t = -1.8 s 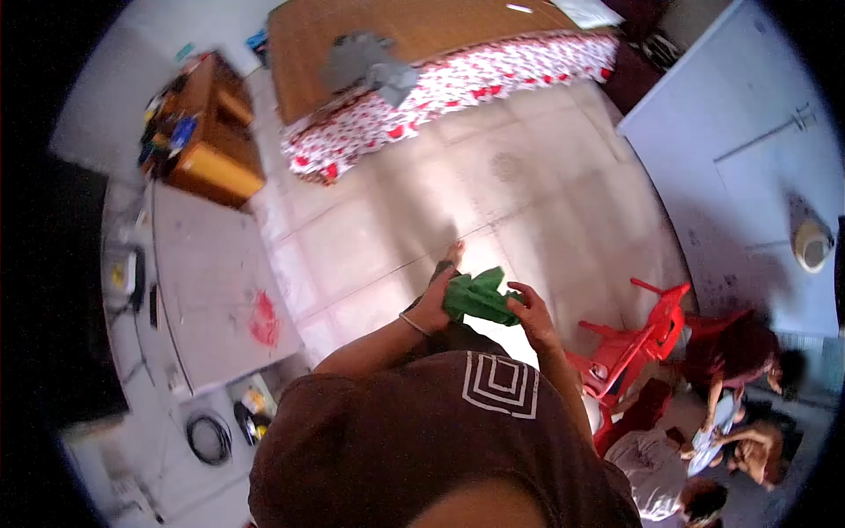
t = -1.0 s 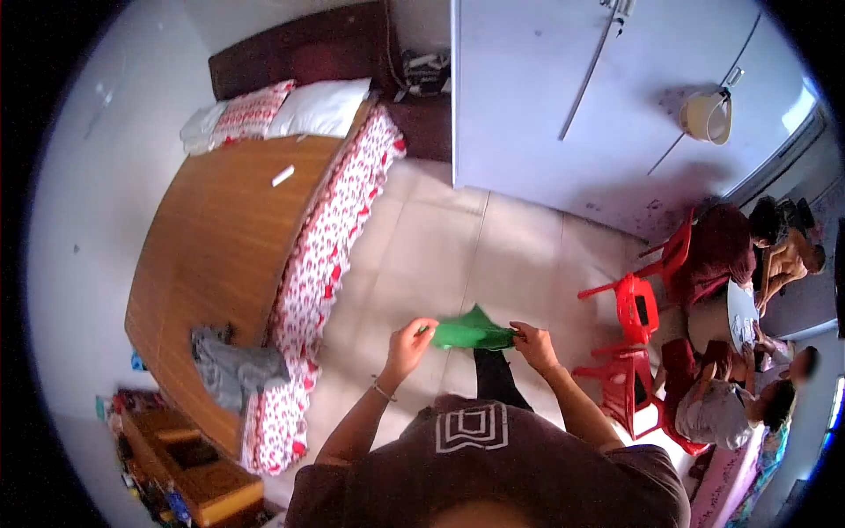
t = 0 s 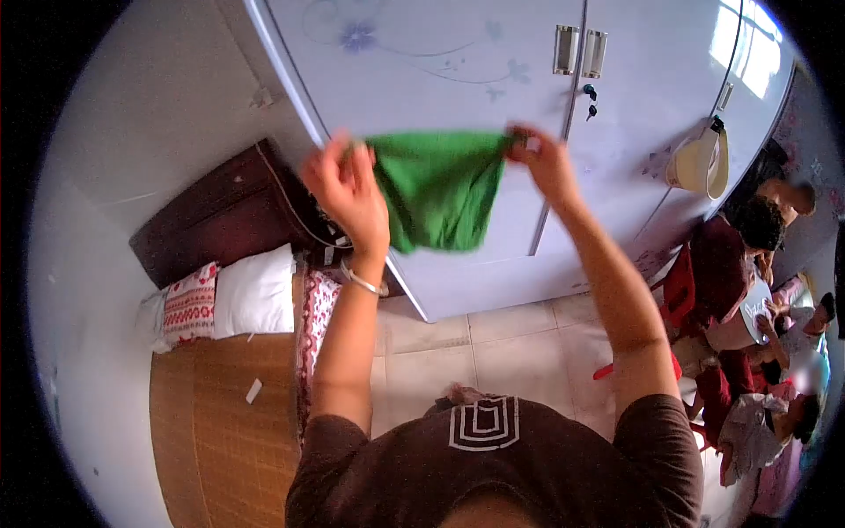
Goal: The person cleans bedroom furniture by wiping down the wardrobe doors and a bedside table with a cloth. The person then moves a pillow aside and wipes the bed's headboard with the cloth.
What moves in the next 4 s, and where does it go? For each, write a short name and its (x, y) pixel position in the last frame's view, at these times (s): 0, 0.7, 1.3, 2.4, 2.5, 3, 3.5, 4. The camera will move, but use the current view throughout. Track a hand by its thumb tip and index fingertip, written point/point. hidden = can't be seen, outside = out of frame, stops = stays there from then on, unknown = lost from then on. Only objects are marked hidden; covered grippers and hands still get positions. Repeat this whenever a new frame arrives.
green cloth: (438, 185) (477, 94) (510, 124) (510, 116) (508, 130) (519, 116) (529, 115) (501, 93)
left hand: (366, 158)/(346, 148) (489, 94)/(487, 73) (518, 131)/(517, 115) (515, 135)/(514, 116) (514, 144)/(513, 126) (522, 129)/(524, 109) (534, 126)/(534, 106) (504, 99)/(501, 75)
right hand: (521, 149)/(517, 133) (493, 98)/(490, 79) (510, 133)/(521, 110) (520, 124)/(525, 97) (519, 135)/(523, 110) (521, 120)/(535, 97) (527, 122)/(549, 100) (513, 97)/(516, 74)

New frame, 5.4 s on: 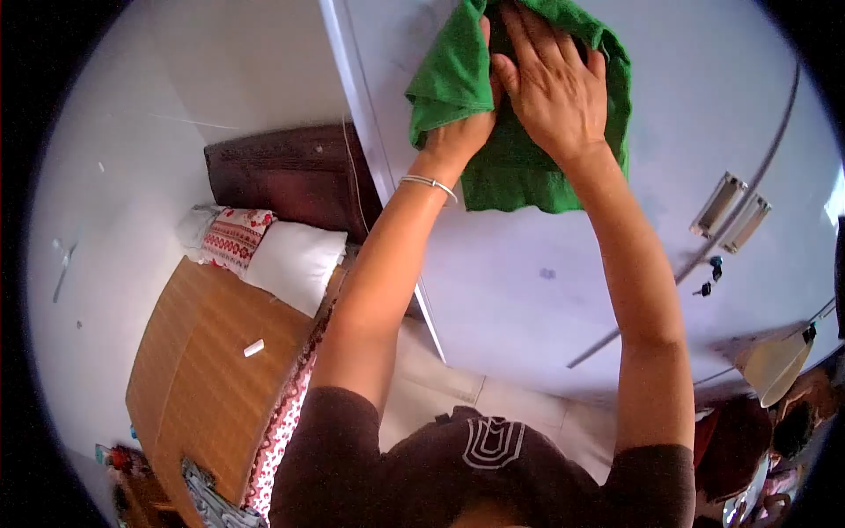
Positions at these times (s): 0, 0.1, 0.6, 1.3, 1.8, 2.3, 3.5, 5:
green cloth: (504, 121) (491, 109) (464, 5) (569, 38) hidden hidden hidden outside
left hand: (501, 77)/(493, 30) (485, 82)/(472, 37) outside (564, 9)/outside unknown
right hand: (505, 67)/(521, 21) (487, 68)/(499, 22) outside (595, 8)/outside unknown

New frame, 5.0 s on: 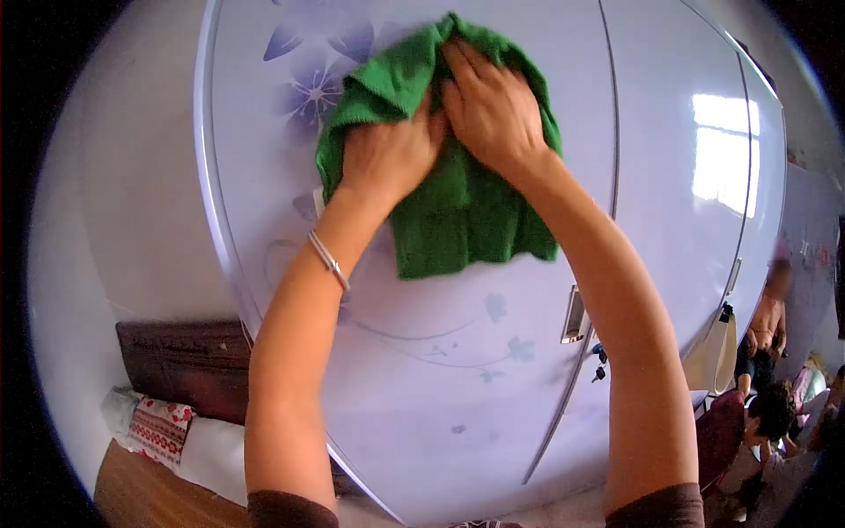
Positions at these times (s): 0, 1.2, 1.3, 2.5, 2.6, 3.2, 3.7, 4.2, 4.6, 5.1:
green cloth: (446, 158) (450, 149) (446, 131) (458, 168) (453, 144) (456, 133) (485, 262) (453, 329) (341, 364) (318, 373)
left hand: (440, 107)/(428, 71) (441, 120)/(426, 77) (440, 104)/(423, 68) (452, 141)/(433, 111) (452, 119)/(430, 104) (451, 96)/(431, 81) (485, 240)/(490, 182) (461, 328)/(457, 296) (323, 351)/(319, 333) (272, 298)/(249, 274)
right hand: (447, 79)/(450, 43) (445, 60)/(446, 43) (440, 43)/(441, 31) (455, 73)/(455, 43) (448, 51)/(448, 28) (447, 29)/(443, 9) (506, 212)/(525, 168) (478, 302)/(497, 271) (343, 337)/(340, 300) (287, 308)/(268, 281)

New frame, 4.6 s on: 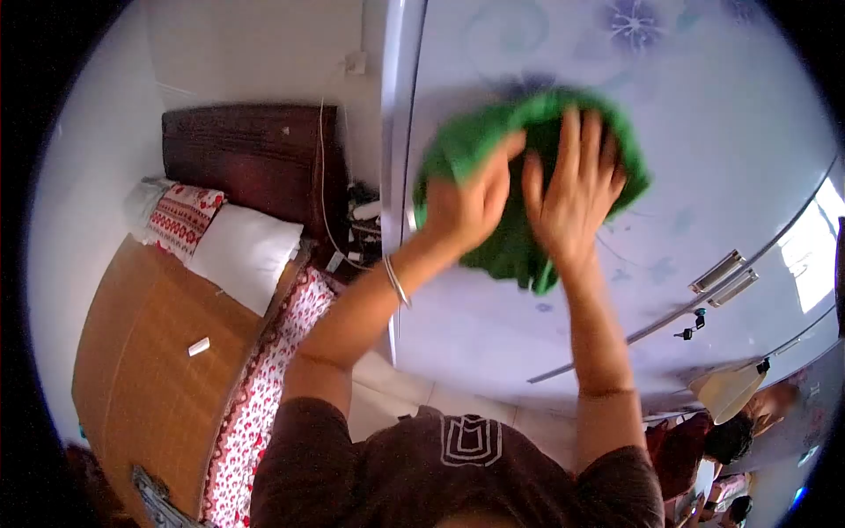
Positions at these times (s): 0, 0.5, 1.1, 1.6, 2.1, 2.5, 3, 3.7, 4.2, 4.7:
green cloth: (520, 185) (474, 183) (437, 297) (519, 234) (510, 263) (515, 260) (572, 304) (648, 299) (658, 336) (743, 355)
left hand: (503, 158)/(512, 132) (460, 60)/(443, 16) (432, 296)/(421, 281) (516, 234)/(513, 202) (508, 285)/(503, 257) (503, 282)/(504, 254) (558, 311)/(570, 288) (646, 310)/(661, 292) (646, 345)/(663, 331) (735, 352)/(749, 341)
right hand: (535, 153)/(566, 110) (485, 80)/(489, 33) (449, 321)/(438, 298) (525, 256)/(541, 226) (510, 300)/(515, 270) (516, 298)/(523, 267) (572, 317)/(596, 298) (645, 309)/(667, 298) (659, 345)/(680, 335) (758, 349)/(774, 345)

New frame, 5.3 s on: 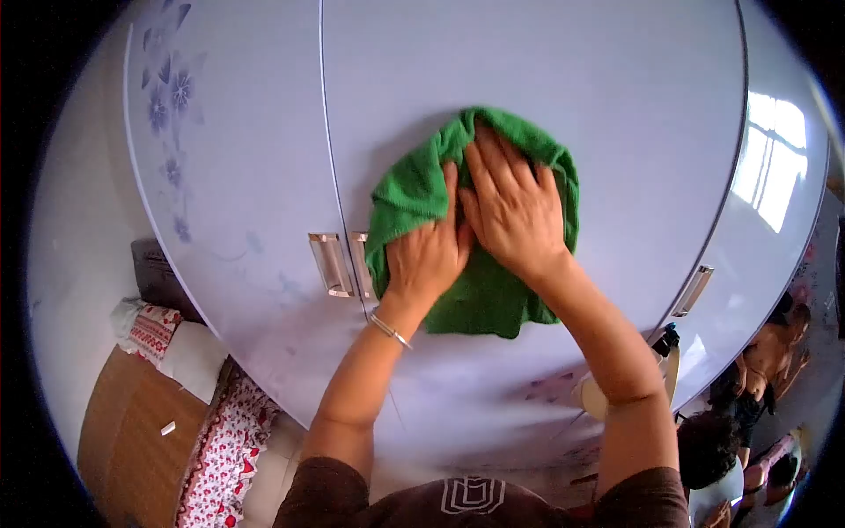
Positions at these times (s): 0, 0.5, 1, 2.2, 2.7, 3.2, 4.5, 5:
green cloth: (465, 218) (486, 224) (640, 98) outside hidden hidden (514, 362) (537, 366)
left hand: (468, 220)/(445, 165) (485, 227)/(475, 166) (658, 55)/(658, 2) unknown
right hand: (469, 190)/(474, 143) (495, 200)/(495, 150) (661, 33)/(681, 3) unknown

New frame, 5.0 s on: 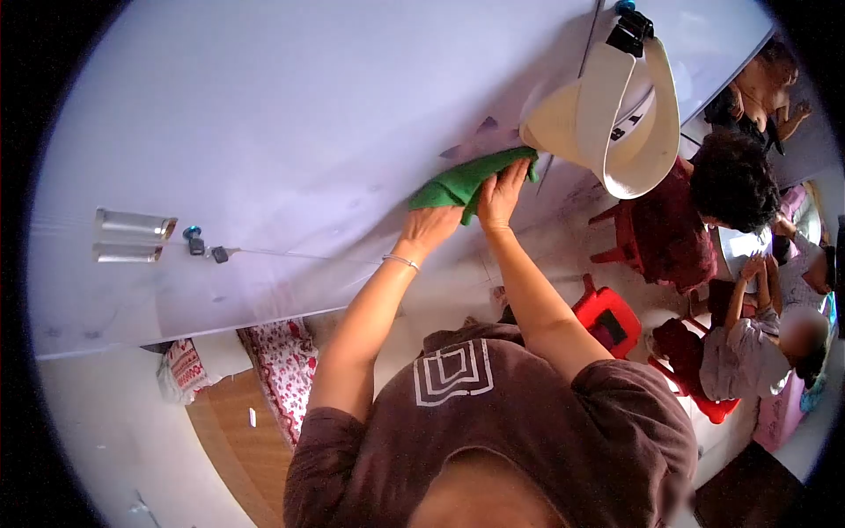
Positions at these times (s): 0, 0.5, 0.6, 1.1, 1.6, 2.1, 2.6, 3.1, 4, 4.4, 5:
green cloth: (469, 181) (502, 198) (500, 202) (427, 243) (304, 326) (209, 359) (267, 315) (247, 319) (231, 323) (202, 309) (199, 301)
left hand: (459, 204)/(466, 190) (492, 213)/(493, 213) (493, 219)/(492, 222) (439, 251)/(439, 254) (326, 340)/(313, 329) (227, 375)/(213, 374) (270, 336)/(261, 326) (252, 337)/(242, 329) (246, 345)/(229, 335) (213, 328)/(196, 319) (216, 317)/(196, 306)
right hand: (489, 172)/(517, 156) (500, 179)/(507, 176) (500, 185)/(495, 184) (428, 222)/(416, 225) (306, 308)/(299, 315) (207, 340)/(194, 334) (283, 313)/(269, 306) (264, 322)/(252, 312) (239, 326)/(224, 314) (208, 298)/(205, 285) (198, 292)/(191, 277)

